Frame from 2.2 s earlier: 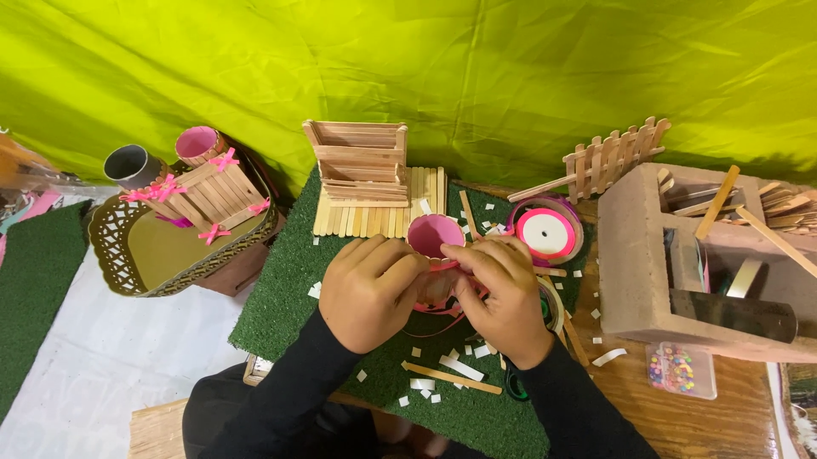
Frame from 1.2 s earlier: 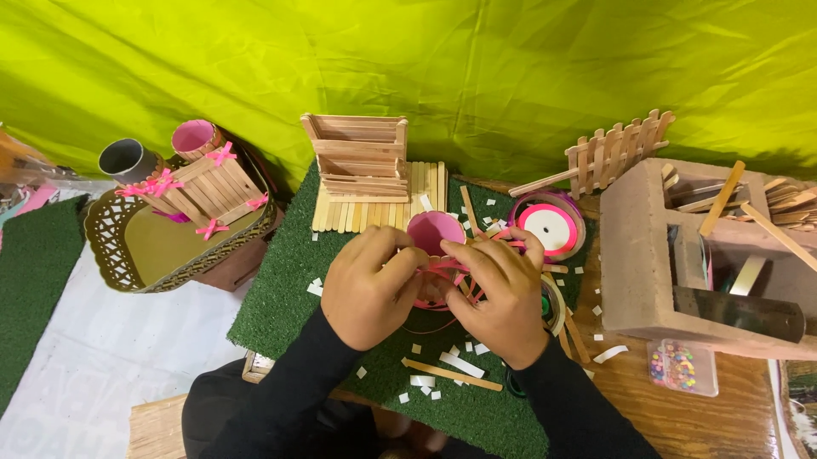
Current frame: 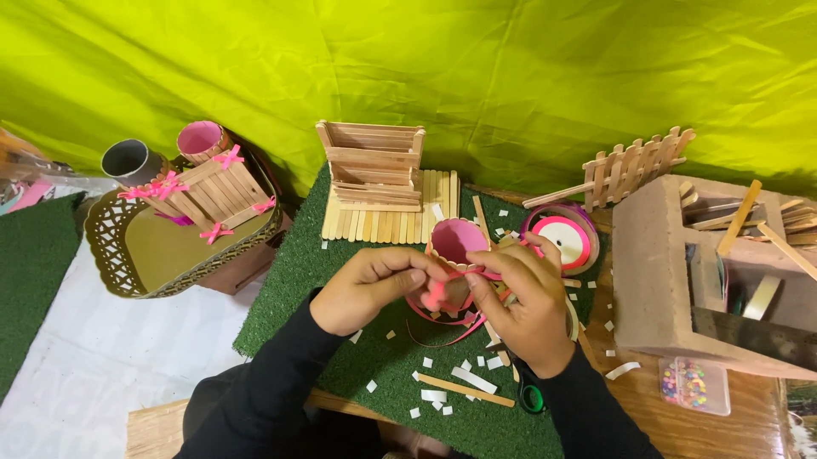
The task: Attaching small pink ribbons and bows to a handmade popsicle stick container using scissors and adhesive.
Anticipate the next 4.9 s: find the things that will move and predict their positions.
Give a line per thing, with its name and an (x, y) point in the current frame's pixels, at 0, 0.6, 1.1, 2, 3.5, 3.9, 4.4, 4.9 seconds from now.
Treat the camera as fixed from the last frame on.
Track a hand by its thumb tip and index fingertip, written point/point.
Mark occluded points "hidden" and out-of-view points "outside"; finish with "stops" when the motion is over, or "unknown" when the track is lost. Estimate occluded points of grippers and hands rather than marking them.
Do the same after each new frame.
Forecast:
small pink ribbon bow: (456, 274) (468, 276) (473, 273) (467, 273) (467, 279) stops
left hand: (418, 272)/(443, 277) (450, 286)/(456, 285) (450, 275)/(453, 280) (447, 288)/(450, 279) (452, 277)/(457, 277) (456, 285)/(459, 274) (453, 274)/(458, 267) (450, 271)/(454, 273)
right hand: (469, 271)/(469, 254) (467, 274)/(464, 256) (470, 275)/(471, 243) (469, 280)/(476, 288) (457, 275)/(473, 295) (454, 275)/(472, 299) (454, 275)/(473, 302) (459, 283)/(477, 297)

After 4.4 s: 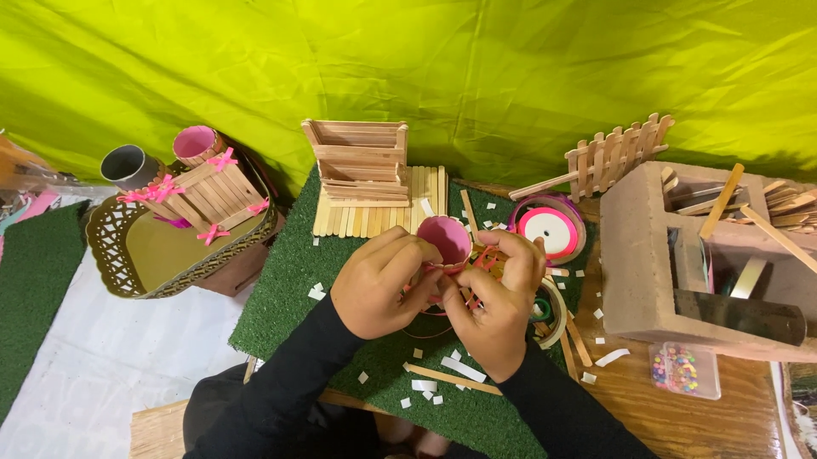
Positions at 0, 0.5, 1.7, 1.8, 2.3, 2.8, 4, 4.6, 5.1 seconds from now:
small pink ribbon bow: (451, 269) (451, 272) (451, 267) (451, 266) (451, 271) (436, 276) stops
left hand: (439, 264)/(442, 256) (435, 261)/(439, 262) (426, 262)/(431, 257) (424, 260)/(429, 255) (425, 275)/(427, 257) (430, 272)/(428, 262) (423, 273)/(418, 255) (430, 279)/(429, 267) (426, 283)/(430, 267)
right hand: (442, 266)/(460, 292) (446, 273)/(463, 286) (472, 271)/(486, 253) (461, 286)/(479, 263) (462, 286)/(475, 282) (465, 310)/(451, 275) (453, 286)/(462, 269) (451, 284)/(445, 278) (453, 277)/(474, 283)

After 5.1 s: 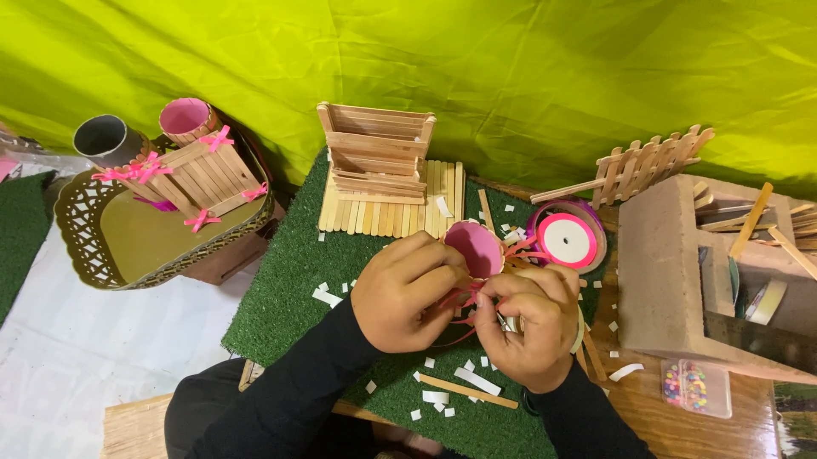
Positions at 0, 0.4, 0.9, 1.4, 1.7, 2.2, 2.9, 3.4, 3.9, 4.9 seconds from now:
popsicle stick cup with pink lining: (472, 261) (473, 261) (476, 259) (473, 261) (472, 261) (472, 261) (478, 254) (480, 255) (478, 255) (470, 244)
small pink ribbon bow: (472, 289) (476, 288) (479, 284) (478, 284) (476, 284) (481, 278) (488, 251) (491, 251) (491, 251) (478, 245)
left hand: (456, 297)/(465, 282) (466, 294)/(467, 281) (471, 287)/(466, 278) (470, 285)/(461, 282) (470, 287)/(459, 285) (458, 279)/(456, 273) (476, 253)/(468, 246) (475, 259)/(473, 255) (476, 256)/(471, 254) (459, 249)/(457, 230)
right hand: (481, 289)/(510, 301) (485, 287)/(509, 307) (486, 287)/(520, 299) (486, 288)/(512, 298) (485, 284)/(514, 296) (511, 282)/(526, 263) (492, 246)/(501, 236) (497, 245)/(504, 242) (494, 248)/(504, 240) (564, 292)/(557, 286)

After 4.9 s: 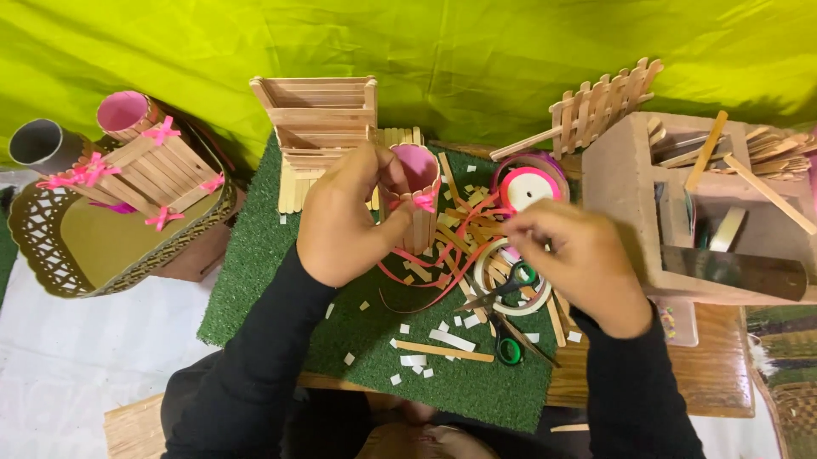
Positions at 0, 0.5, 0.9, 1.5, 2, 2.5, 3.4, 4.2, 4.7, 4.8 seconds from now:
popsicle stick cup with pink lining: (414, 200) (404, 168) (399, 182) (396, 211) (407, 217) (417, 206) stops
small pink ribbon bow: (423, 200) (403, 185) (390, 179) (393, 195) (412, 212) (426, 215) stops
white tape roll: (512, 277) (510, 274) (508, 284) (499, 298) hidden hidden hidden hidden hidden hidden
green and black handled scissors: (499, 310) (499, 310) (499, 310) (481, 291) (454, 311) stops
left hand: (405, 208)/(398, 187) (390, 195)/(365, 178) (376, 195)/(348, 172) (378, 205)/(355, 185) (404, 219)/(388, 200) (411, 221)/(400, 213) (410, 216)/(393, 210) stops
right hand: (516, 238)/(508, 232) (507, 332)/(504, 287) (548, 329)/(521, 284) (510, 327)/(499, 302) (423, 221)/(428, 213) (428, 219)/(435, 224) (420, 223)/(426, 232) (419, 228)/(423, 242) (426, 227)/(425, 239) (422, 227)/(426, 232)

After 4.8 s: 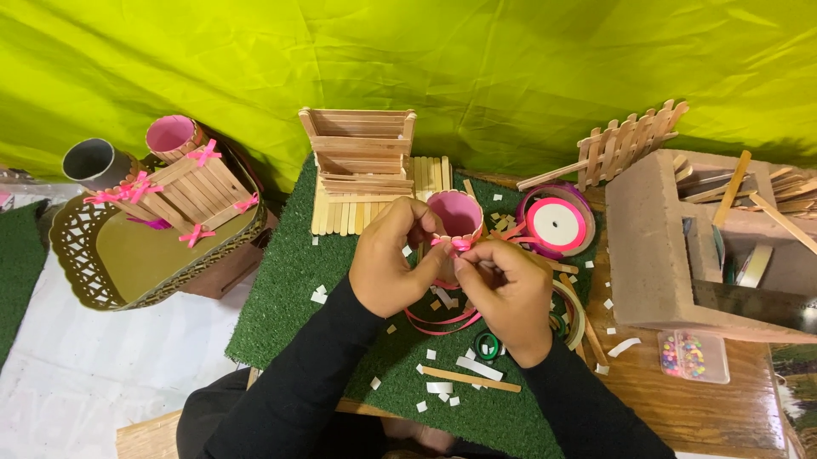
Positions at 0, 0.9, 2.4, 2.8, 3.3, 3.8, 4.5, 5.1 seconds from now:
popsicle stick cup with pink lining: (453, 236) (453, 239) (452, 237) (439, 214) (427, 215) (449, 269) (449, 342) (460, 350)
small pink ribbon bow: (458, 244) (455, 246) (462, 246) (453, 238) (441, 232) (455, 270) (470, 329) (468, 331)
white tape roll: hidden hidden (540, 316) (542, 314) (553, 329) (557, 254) (500, 221) (487, 235)
left hand: (449, 245)/(431, 235) (453, 246)/(434, 236) (443, 249)/(431, 239) (438, 246)/(424, 237) (425, 239)/(405, 237) (442, 272)/(427, 232) (454, 325)/(474, 235) (456, 329)/(444, 272)
right hand: (457, 257)/(461, 262) (472, 239)/(465, 245) (555, 329)/(548, 307) (546, 332)/(546, 318) (577, 358)/(579, 354) (610, 251)/(590, 249) (560, 213)/(534, 190) (527, 237)/(525, 193)

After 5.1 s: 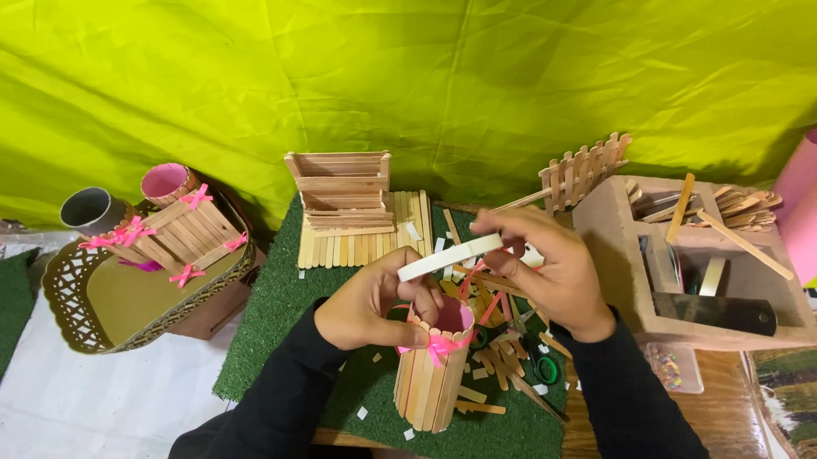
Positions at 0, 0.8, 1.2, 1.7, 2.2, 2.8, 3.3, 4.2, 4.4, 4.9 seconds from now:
popsicle stick cup with pink lining: (433, 365) (429, 334) (426, 356) (436, 366) (434, 352) (440, 316) (432, 313) (427, 308) (428, 306) (423, 311)
small pink ribbon bow: (439, 347) (446, 320) (451, 338) (459, 339) (462, 323) (468, 297) (451, 292) (443, 281) stops
white tape roll: (451, 258) (443, 262) (440, 258) (410, 239) (415, 226) (432, 197) (409, 198) (397, 190) stops
green and black handled scissors: (517, 339) (517, 339) (517, 339) (517, 339) (517, 339) (517, 339) (517, 339) (495, 276) (493, 275) (488, 282)
left hand: (428, 345)/(415, 293) (428, 322)/(411, 278) (432, 338)/(426, 285) (449, 343)/(433, 294) (450, 327)/(431, 283) (452, 295)/(444, 249) (433, 292)/(421, 253) (428, 281)/(406, 240) stops
right hand: (484, 258)/(480, 219) (533, 330)/(540, 314) (478, 270)/(450, 255) (432, 256)/(413, 230) (423, 252)/(424, 232) (480, 239)/(507, 199) (524, 365)/(537, 333) (509, 278)/(515, 261) (466, 314)/(514, 261) (513, 308)/(516, 280)

